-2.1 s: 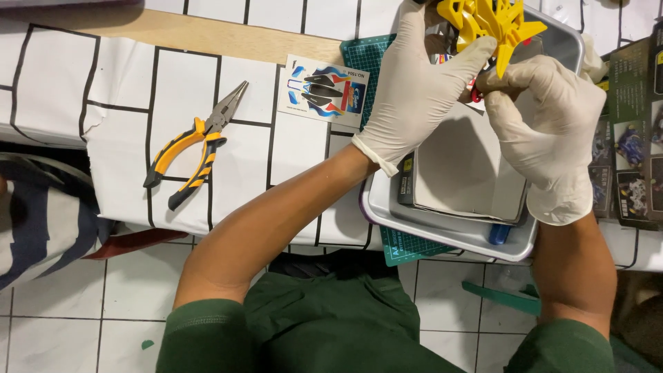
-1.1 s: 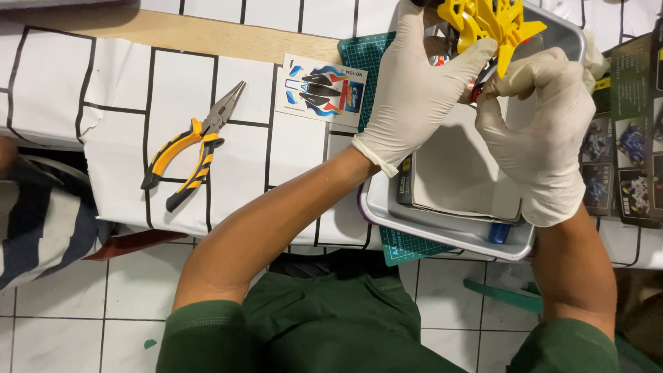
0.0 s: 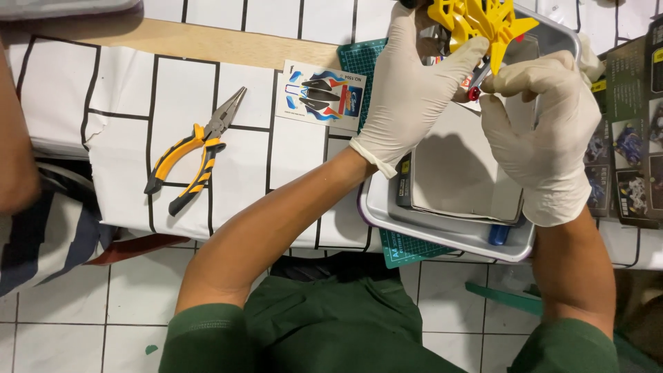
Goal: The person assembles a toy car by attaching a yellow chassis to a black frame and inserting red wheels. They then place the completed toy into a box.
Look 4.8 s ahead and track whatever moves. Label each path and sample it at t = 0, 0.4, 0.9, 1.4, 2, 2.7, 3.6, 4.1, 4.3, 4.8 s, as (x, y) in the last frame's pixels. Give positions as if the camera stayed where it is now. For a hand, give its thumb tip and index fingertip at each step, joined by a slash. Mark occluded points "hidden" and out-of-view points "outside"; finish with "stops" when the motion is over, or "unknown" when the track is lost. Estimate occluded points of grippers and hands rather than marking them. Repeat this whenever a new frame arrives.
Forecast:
yellow toy car with red rollers: (471, 22) (473, 25) (456, 5) outside outside (434, 8) (441, 8) (427, 0) outside (457, 25)
left hand: (482, 46)/outside (482, 51)/outside (461, 17)/outside (467, 30)/outside (462, 29)/outside (462, 31)/outside (474, 36)/(469, 14) (465, 32)/outside (469, 32)/(450, 8) (493, 67)/(492, 39)
right hand: (496, 86)/(512, 86) (493, 91)/(504, 90) (476, 92)/(479, 92) (454, 115)/(455, 111) (458, 113)/(453, 107) (461, 113)/(442, 98) (455, 111)/(454, 83) (460, 112)/(461, 103) (464, 113)/(461, 100) (528, 55)/(559, 47)

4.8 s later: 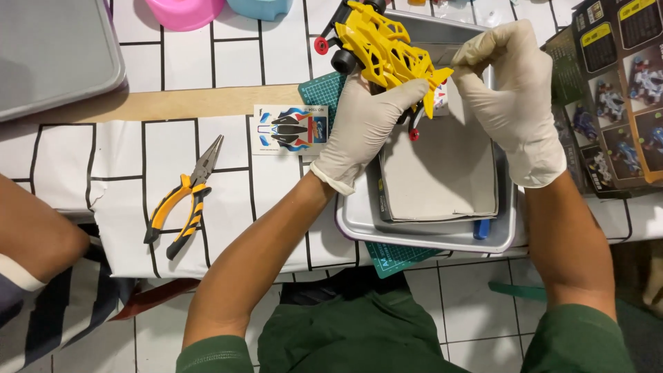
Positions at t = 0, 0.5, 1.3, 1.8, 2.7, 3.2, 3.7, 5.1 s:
left hand: (424, 83)/(420, 59) (422, 80)/(413, 55) (423, 82)/(420, 60) (423, 81)/(420, 60) (422, 79)/(421, 59) (421, 80)/(418, 59) (421, 80)/(416, 60) (421, 82)/(408, 49)
right hand: (459, 65)/(479, 55) (444, 70)/(471, 57) (442, 70)/(469, 59) (451, 68)/(463, 59) (462, 73)/(462, 62) (450, 69)/(453, 59) (453, 72)/(451, 54) (451, 75)/(452, 57)

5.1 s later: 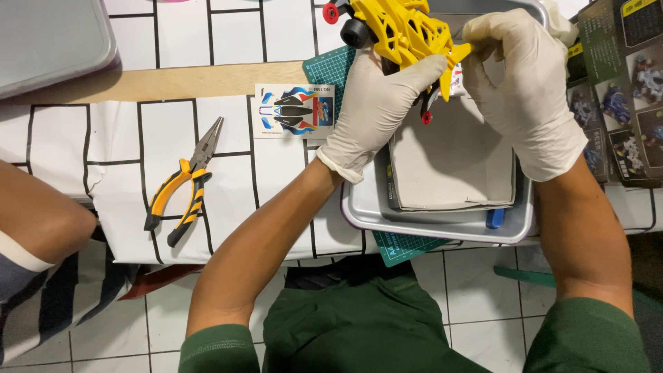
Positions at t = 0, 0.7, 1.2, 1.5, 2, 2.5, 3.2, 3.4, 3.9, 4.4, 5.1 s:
yellow toy car with red rollers: (401, 32) (399, 29) (377, 16) (384, 15) (393, 22) (415, 31) (432, 46) (431, 47) (436, 48) stops
left hand: (440, 58)/(427, 21) (441, 58)/(435, 34) (419, 31)/(416, 13) (415, 29)/(412, 6) (413, 26)/(408, 4) (440, 45)/(431, 18) (458, 66)/(453, 26) (461, 68)/(455, 26) (461, 72)/(463, 33) (465, 70)/(468, 38) (465, 74)/outside
right hand: (473, 50)/(476, 30) (473, 49)/(474, 27) (459, 85)/(454, 80) (452, 100)/(464, 91) (453, 88)/(455, 77) (508, 15)/outside outside outside outside outside outside

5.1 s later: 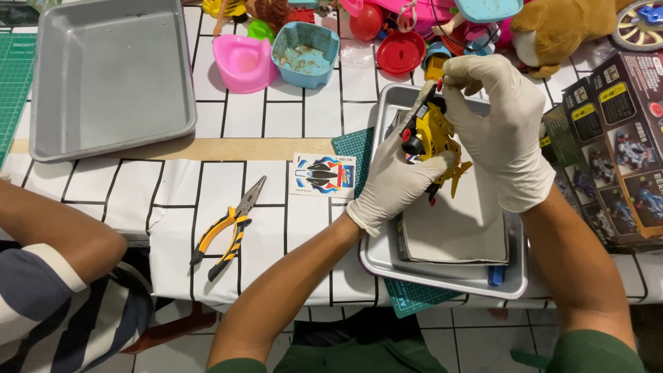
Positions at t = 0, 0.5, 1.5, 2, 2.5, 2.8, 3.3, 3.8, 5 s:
yellow toy car with red rollers: (433, 137) (435, 135) (435, 135) (435, 136) (437, 135) (437, 139) (421, 130) (428, 133) (433, 148)
left hand: (453, 152)/(441, 95) (453, 153)/(447, 108) (454, 151)/(442, 92) (452, 152)/(439, 93) (453, 153)/(436, 87) (455, 158)/(447, 106) (430, 132)/(433, 119) (433, 123)/(425, 107) (445, 142)/(418, 82)
right hand: (451, 75)/(452, 66) (454, 76)/(454, 67) (460, 74)/(451, 70) (456, 74)/(450, 67) (463, 79)/(453, 64) (465, 81)/(456, 69) (483, 152)/(475, 134) (469, 171)/(468, 154) (436, 112)/(452, 91)

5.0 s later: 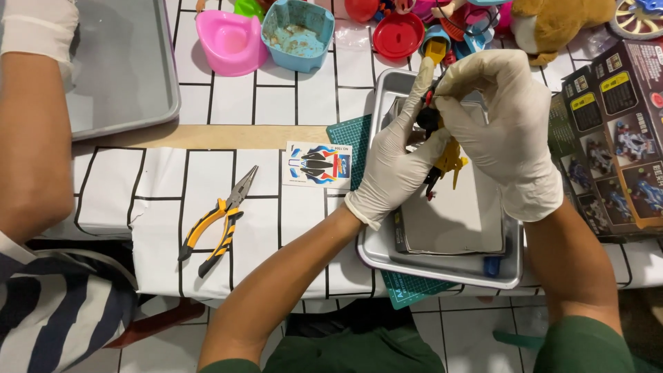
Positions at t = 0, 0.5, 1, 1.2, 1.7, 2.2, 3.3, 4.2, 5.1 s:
left hand: (451, 130)/(425, 65) (448, 132)/(429, 70) (446, 130)/(428, 72) (447, 131)/(429, 71) (446, 132)/(431, 73) (446, 132)/(432, 74) (446, 133)/(430, 73) (444, 135)/(436, 79) (447, 130)/(436, 81)
right hand: (441, 98)/(461, 75) (443, 94)/(455, 81) (441, 93)/(450, 83) (446, 94)/(451, 85) (444, 91)/(452, 83) (444, 92)/(451, 85) (445, 91)/(449, 92) (444, 94)/(448, 84) (449, 96)/(450, 66)

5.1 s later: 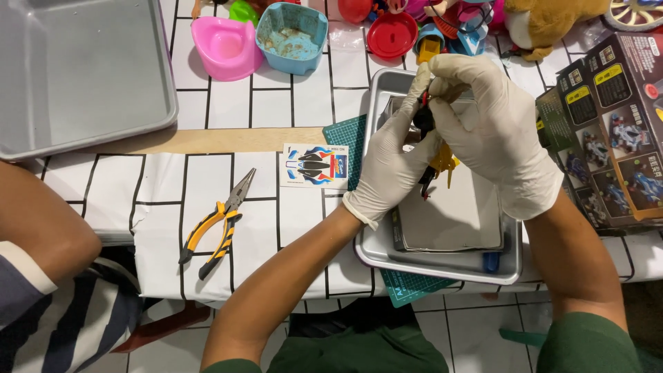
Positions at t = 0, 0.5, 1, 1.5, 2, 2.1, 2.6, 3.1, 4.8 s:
yellow toy car with red rollers: (433, 135) (437, 134) (455, 142) (444, 173) stops
grey cardboard box with hinged lid: (446, 189) (446, 189) (446, 189) (446, 189) (446, 189) (446, 189) (448, 178) (454, 181) (439, 232)
left hand: (440, 128)/(428, 80) (448, 128)/(420, 68) (448, 135)/(450, 115) (406, 105)/(392, 84) (398, 122)/(394, 111) (402, 124)/(393, 115) (402, 129)/(390, 115) (411, 124)/(401, 96) (377, 212)/(384, 180)
right hand: (441, 94)/(439, 64) (450, 85)/(451, 56) (465, 115)/(463, 67) (448, 146)/(454, 96) (447, 151)/(458, 111) (460, 133)/(459, 106) (451, 117)/(440, 104) (449, 100)/(448, 101) unknown

